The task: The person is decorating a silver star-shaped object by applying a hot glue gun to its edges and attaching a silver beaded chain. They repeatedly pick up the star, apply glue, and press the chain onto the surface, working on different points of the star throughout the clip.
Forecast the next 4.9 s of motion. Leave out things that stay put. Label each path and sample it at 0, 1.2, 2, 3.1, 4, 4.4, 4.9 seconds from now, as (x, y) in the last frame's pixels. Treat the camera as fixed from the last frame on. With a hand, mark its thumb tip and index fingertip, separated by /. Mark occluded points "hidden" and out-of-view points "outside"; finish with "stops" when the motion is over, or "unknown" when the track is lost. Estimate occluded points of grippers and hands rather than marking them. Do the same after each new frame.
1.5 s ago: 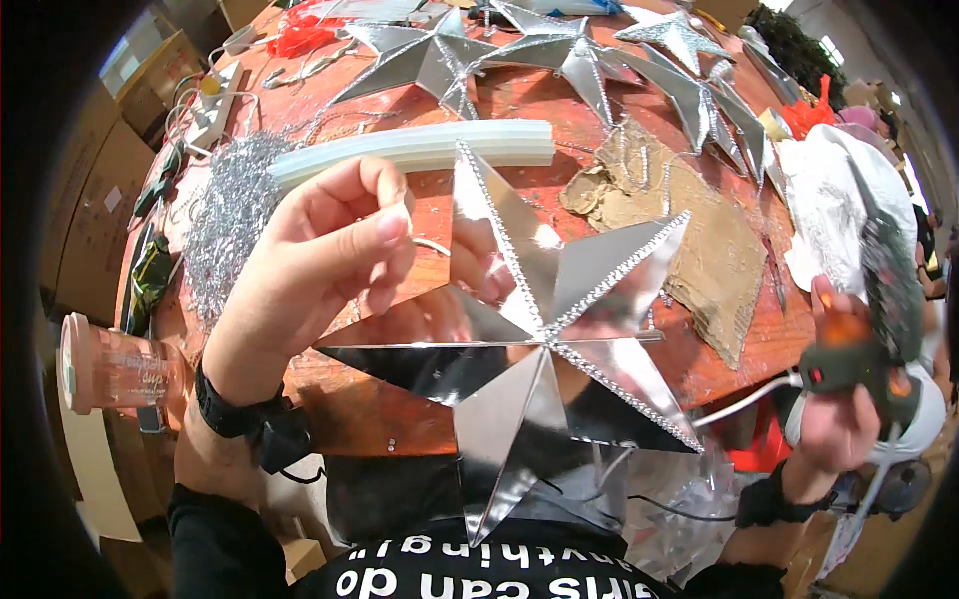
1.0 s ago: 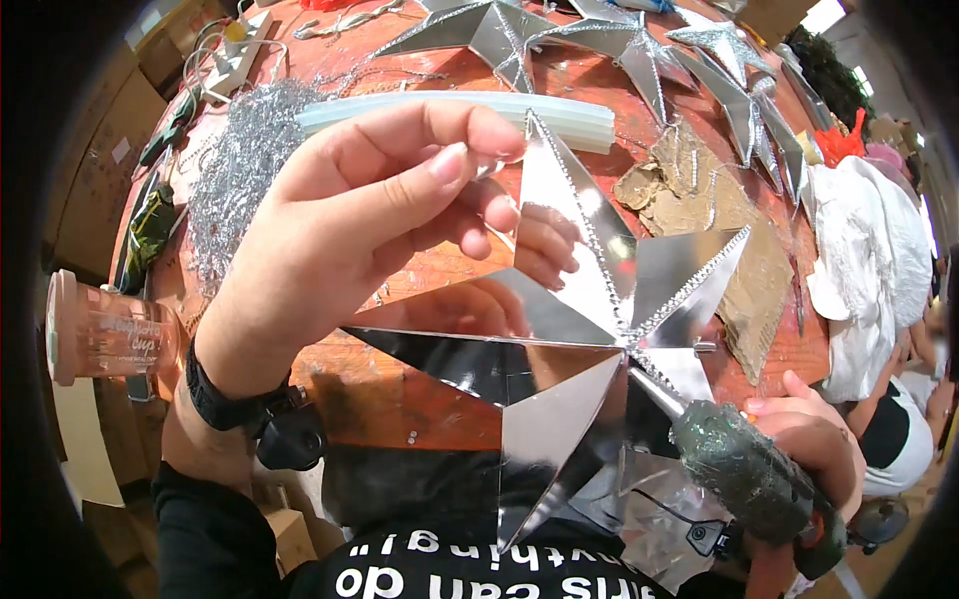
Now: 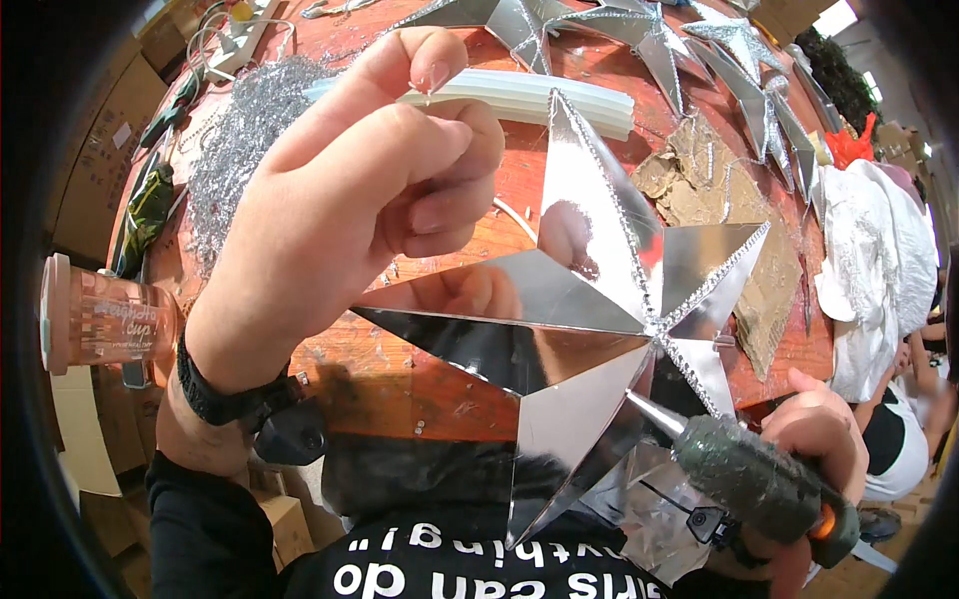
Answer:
large silver star with beaded trim: (655, 331) (655, 331) (655, 331) (652, 331) (675, 310) stops
dark green hot glue gun: (757, 479) (663, 573) (622, 595) (779, 316) stops
silver beaded chain strip: hidden hidden hidden hidden hidden (310, 295) (301, 342)
left hand: (457, 133)/(447, 88) (484, 78)/(449, 65) (394, 51)/(415, 74) (431, 83)/(437, 67) (126, 263)/(123, 236) (199, 463)/(185, 448) (226, 428)/(223, 405)
right hand: (743, 489)/(774, 440) (712, 531)/(727, 531) (657, 576)/(684, 546) (681, 455)/(759, 359) (425, 520)/(393, 504) (309, 361)/(310, 303) (365, 465)/(335, 414)

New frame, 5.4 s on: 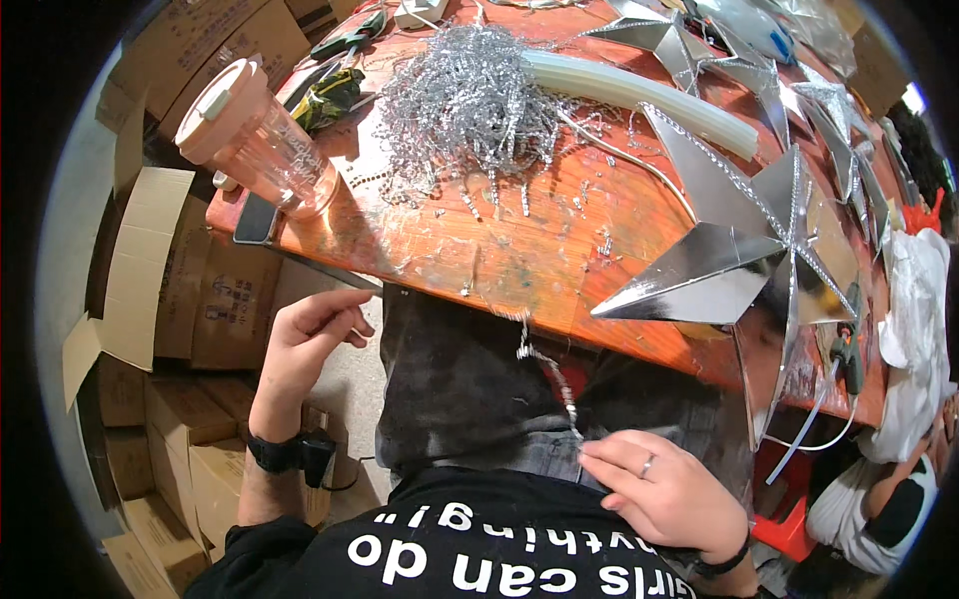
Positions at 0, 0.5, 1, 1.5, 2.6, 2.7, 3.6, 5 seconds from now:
large silver star with beaded trim: (790, 244) (790, 244) (790, 244) (790, 244) (766, 237) (767, 237) (806, 251) (808, 247)
silver beaded chain strip: (557, 377) (644, 461) (716, 465) (772, 555) (833, 442) (834, 441) (825, 434) (810, 337)
left hand: (353, 318)/(364, 295) (358, 323)/(350, 291) (668, 483)/(714, 457) (776, 370)/(735, 357) (582, 245)/(641, 183) (576, 252)/(640, 199) (770, 422)/(809, 405) (758, 263)/(760, 226)
right hand: (604, 505)/(596, 465) (750, 577)/(688, 555) (748, 592)/(722, 478) (801, 528)/(771, 517) (827, 457)/(866, 417) (826, 454)/(865, 415) (808, 461)/(833, 412) (834, 466)/(823, 433)

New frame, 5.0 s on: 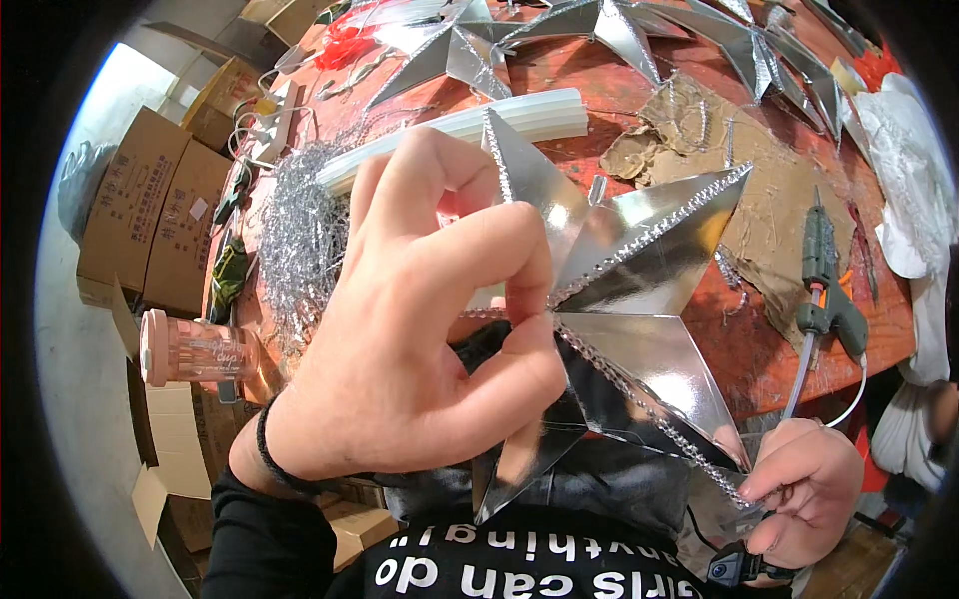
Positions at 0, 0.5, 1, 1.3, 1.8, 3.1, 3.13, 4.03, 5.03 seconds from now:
large silver star with beaded trim: (554, 305) (562, 308) (555, 305) (538, 303) (531, 301) (524, 302) (524, 302) (555, 287) (575, 302)
silver beaded chain strip: (647, 407) (662, 404) (656, 400) (640, 397) (636, 398) (633, 398) (633, 398) (671, 376) (677, 354)
left hand: (496, 353)/(474, 308) (548, 327)/(523, 299) (547, 314)/(533, 251) (539, 311)/(523, 245) (537, 312)/(520, 245) (534, 316)/(519, 249) (532, 315)/(518, 250) (540, 304)/(539, 199) (329, 171)/(347, 167)
right hand: (740, 559)/(759, 483) (770, 513)/(781, 444) (756, 500)/(771, 457) (745, 494)/(759, 455) (742, 489)/(758, 449) (740, 487)/(745, 447) (741, 486)/(741, 448) (709, 463)/(783, 380) (838, 337)/(844, 276)

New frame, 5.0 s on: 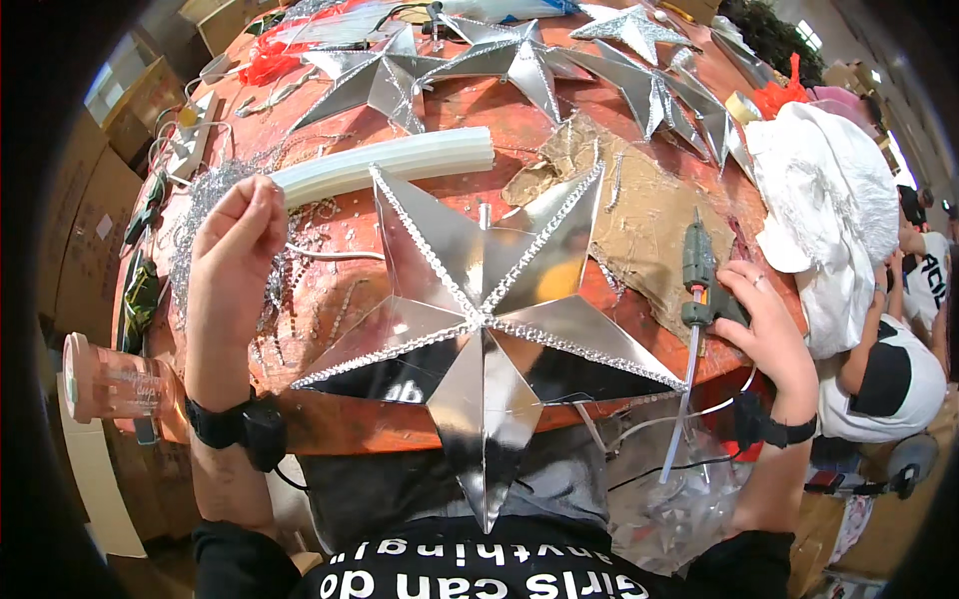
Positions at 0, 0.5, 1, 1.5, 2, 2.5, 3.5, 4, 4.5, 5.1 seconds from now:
large silver star with beaded trim: (479, 319) (479, 319) (479, 319) (479, 319) (479, 319) (479, 319) (479, 319) (479, 319) (479, 319) (519, 292)
dark green hot glue gun: (703, 282) (785, 294) (642, 409) (666, 435) (644, 487) (646, 526) (611, 564) (640, 566) (701, 285) (700, 300)
left hand: (257, 192)/(274, 189) (291, 210)/(295, 236) (288, 211)/(316, 230) (307, 224)/(309, 237) (295, 226)/(302, 195) (300, 241)/(314, 206) (279, 206)/(300, 183) (265, 202)/(286, 187) (195, 475)/(182, 470) (249, 480)/(246, 483)
right hand: (724, 328)/(725, 277) (781, 341)/(781, 295) (623, 527)/(687, 372) (666, 475)/(694, 395) (658, 483)/(687, 432) (694, 488)/(697, 471) (659, 531)/(666, 501) (674, 536)/(685, 478) (731, 310)/(728, 268) (624, 419)/(623, 371)

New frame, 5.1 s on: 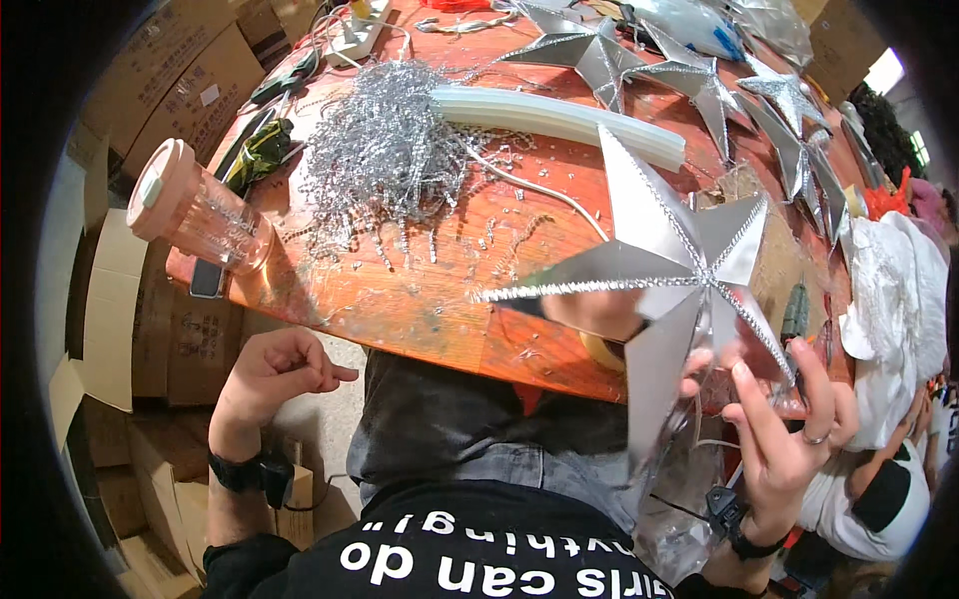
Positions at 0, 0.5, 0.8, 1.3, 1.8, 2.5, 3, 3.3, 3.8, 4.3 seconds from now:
large silver star with beaded trim: (706, 279) (704, 286) (704, 286) (704, 286) (704, 286) (704, 286) (704, 286) (704, 286) (697, 279) (727, 302)
silver beaded chain strip: (755, 326) (758, 301) (758, 301) (758, 301) (758, 301) (758, 301) (758, 301) (758, 301) (761, 302) (784, 291)
silver beaded chain strip: hidden hidden hidden (400, 243) (392, 266) (409, 368) outside outside (785, 518) (739, 481)
left hand: (321, 370)/(315, 373) (317, 351)/(311, 359) (316, 336)/(322, 336) (273, 347)/(271, 341) (330, 379)/(323, 379) (408, 388)/(427, 364) outside/(569, 598) outside (553, 368)/(555, 320) (710, 482)/(726, 450)
right hand: (731, 418)/(752, 373) (695, 530)/(705, 508) (526, 495)/(502, 473) (378, 334)/(385, 285) (396, 385)/(400, 324) (456, 536)/(431, 464) (643, 582)/(645, 561) outside (800, 550)/(793, 548) (736, 511)/(751, 497)

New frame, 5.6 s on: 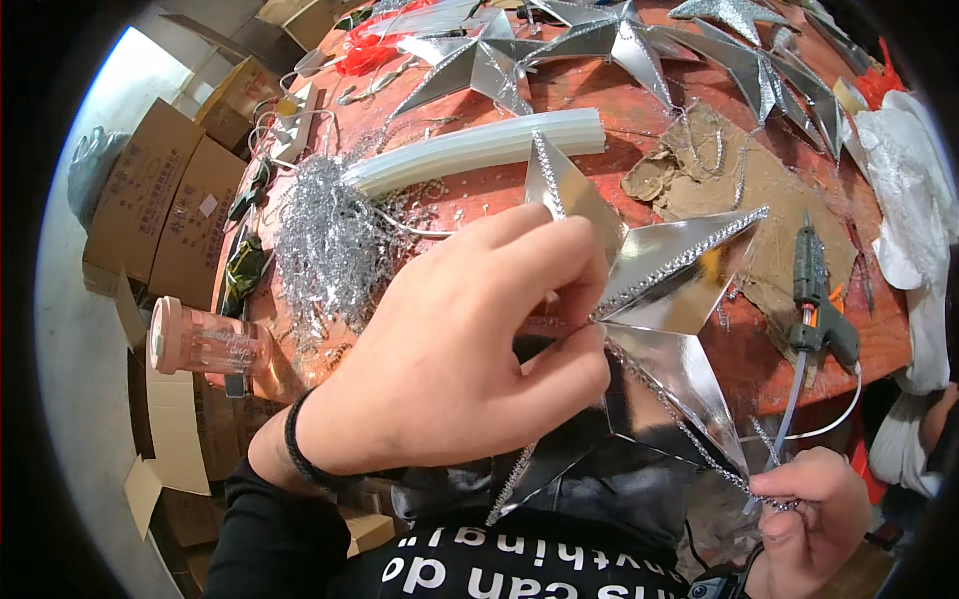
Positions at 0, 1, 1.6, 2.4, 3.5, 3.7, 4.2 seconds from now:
large silver star with beaded trim: (596, 319) (597, 322) (596, 322) (586, 324) outside hidden hidden
silver beaded chain strip: (683, 261) (699, 262) (702, 263) (662, 246) hidden hidden hidden
silver beaded chain strip: (682, 419) (664, 404) (666, 405) (668, 365) hidden hidden hidden
left hand: (568, 343)/(552, 315) (575, 326)/(545, 287) (577, 321)/(544, 287) (495, 225)/(523, 215) (393, 167)/(413, 155) (360, 162)/(379, 146) (382, 162)/(386, 133)
right hand: (770, 514)/(767, 475) (741, 490)/(768, 468) (741, 486)/(758, 458) (693, 436)/(730, 394) outside (460, 45)/(482, 24) (452, 87)/(437, 81)

